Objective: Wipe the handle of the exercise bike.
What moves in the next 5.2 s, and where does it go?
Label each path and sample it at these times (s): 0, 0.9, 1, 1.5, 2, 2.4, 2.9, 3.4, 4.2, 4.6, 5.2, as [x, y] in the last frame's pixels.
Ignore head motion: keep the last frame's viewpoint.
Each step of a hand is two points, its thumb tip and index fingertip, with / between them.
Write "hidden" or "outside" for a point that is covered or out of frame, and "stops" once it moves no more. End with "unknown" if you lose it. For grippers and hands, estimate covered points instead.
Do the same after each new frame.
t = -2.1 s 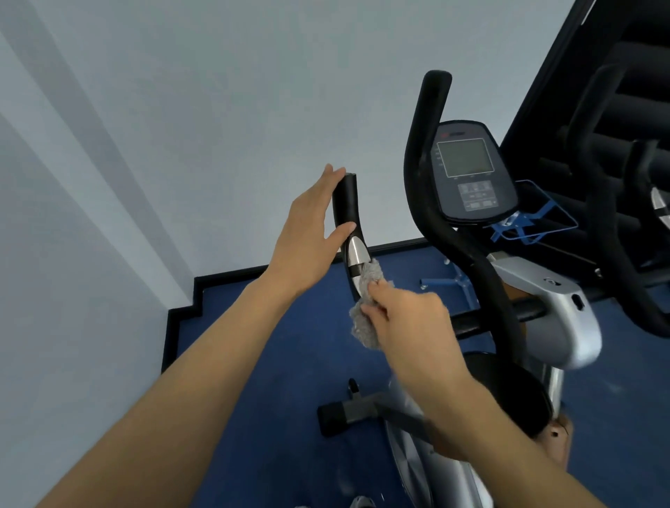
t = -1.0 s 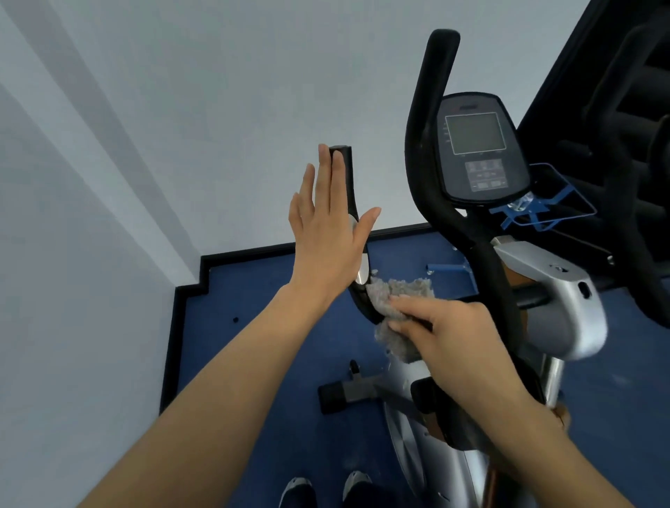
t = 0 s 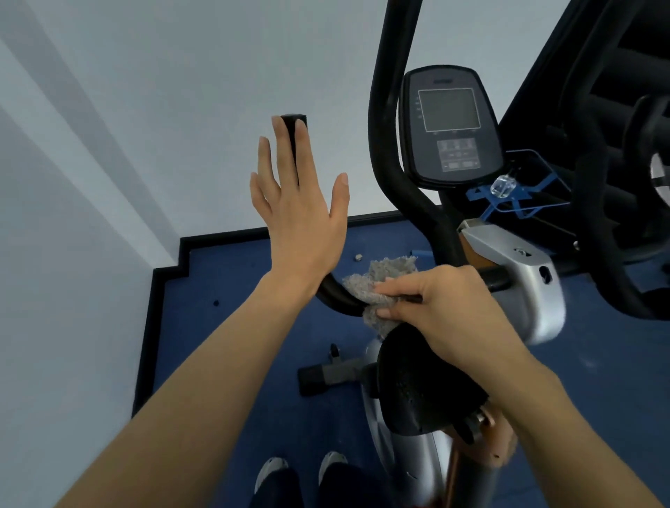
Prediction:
gray rag: [378, 291] [405, 286] [403, 289] [457, 268] [466, 294] [463, 269] [503, 239] [489, 259] [466, 203] [432, 221] [438, 200]
left hand: [338, 173]/[296, 124] [338, 171]/[294, 122] [340, 174]/[295, 122] [354, 177]/[311, 127] [353, 179]/[308, 127] [353, 179]/[309, 127] [353, 177]/[308, 126] [352, 175]/[305, 124] [353, 179]/[310, 128] [354, 180]/[311, 128] [339, 138]/[295, 85]
right hand: [376, 304]/[366, 279] [399, 282]/[390, 271] [396, 290]/[389, 278] [455, 273]/[462, 240] [470, 305]/[467, 284] [464, 283]/[474, 243] [512, 234]/[518, 208] [496, 258]/[492, 273] [477, 201]/[468, 198] [439, 229]/[434, 202] [447, 193]/[440, 181]

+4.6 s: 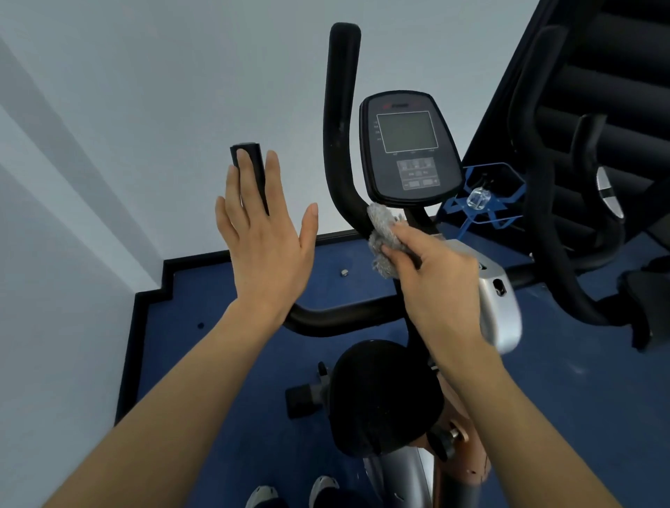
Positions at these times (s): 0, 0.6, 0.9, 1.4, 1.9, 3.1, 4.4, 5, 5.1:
gray rag: [385, 240] [389, 220] [346, 188] [341, 191] [371, 147] [355, 61] [384, 214] [379, 364] [374, 363]
left hand: [308, 203]/[264, 155] [291, 164]/[246, 116] [290, 149]/[254, 113] [291, 151]/[258, 118] [290, 131]/[266, 99] [286, 132]/[259, 100] [306, 242]/[280, 198] [316, 302]/[273, 241] [316, 302]/[273, 242]
right hand: [392, 247]/[386, 222] [396, 213]/[390, 202] [353, 181]/[353, 179] [350, 191]/[344, 187] [378, 140]/[374, 126] [367, 67]/[377, 32] [396, 208]/[392, 178] [382, 370]/[377, 337] [372, 374]/[364, 341]

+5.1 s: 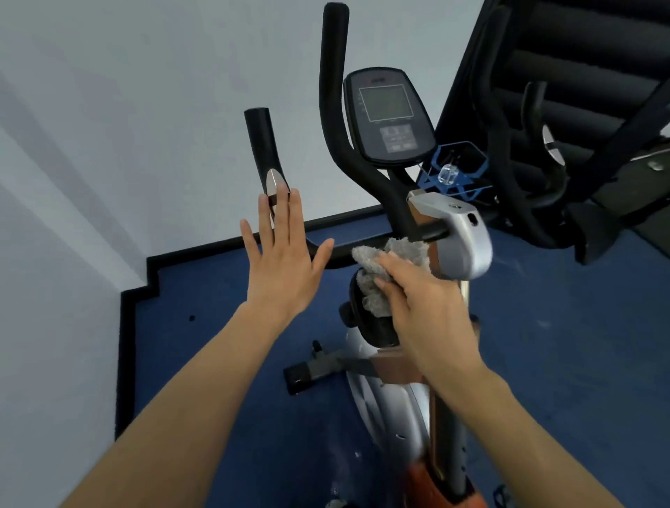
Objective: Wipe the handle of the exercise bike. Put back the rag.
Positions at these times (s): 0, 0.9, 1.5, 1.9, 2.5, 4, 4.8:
gray rag: [382, 272] [386, 279] [410, 380] [440, 220] [435, 210] hidden outside
left hand: [328, 237]/[288, 190] [328, 236]/[285, 189] [330, 237]/[297, 189] [308, 212]/[272, 146] [192, 259]/[111, 156] unknown
right hand: [381, 281]/[373, 257] [407, 280]/[392, 260] [418, 360]/[404, 359] [447, 199]/[446, 214] [438, 179]/[448, 205] unknown

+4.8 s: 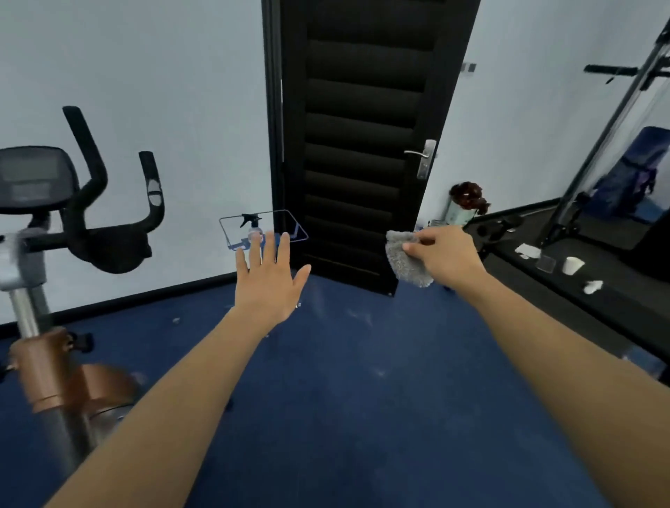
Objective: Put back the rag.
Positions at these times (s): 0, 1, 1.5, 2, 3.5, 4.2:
gray rag: [406, 259] [290, 182] [278, 210] [270, 234] stops
left hand: [305, 263]/[284, 229] [255, 181]/[244, 174] [260, 195]/[249, 193] [253, 194]/[241, 201] [251, 200]/[240, 205] [251, 200]/[239, 206]
right hand: [406, 243]/[421, 261] [288, 177]/[288, 180] [279, 206]/[276, 208] [271, 232]/[270, 236] stops

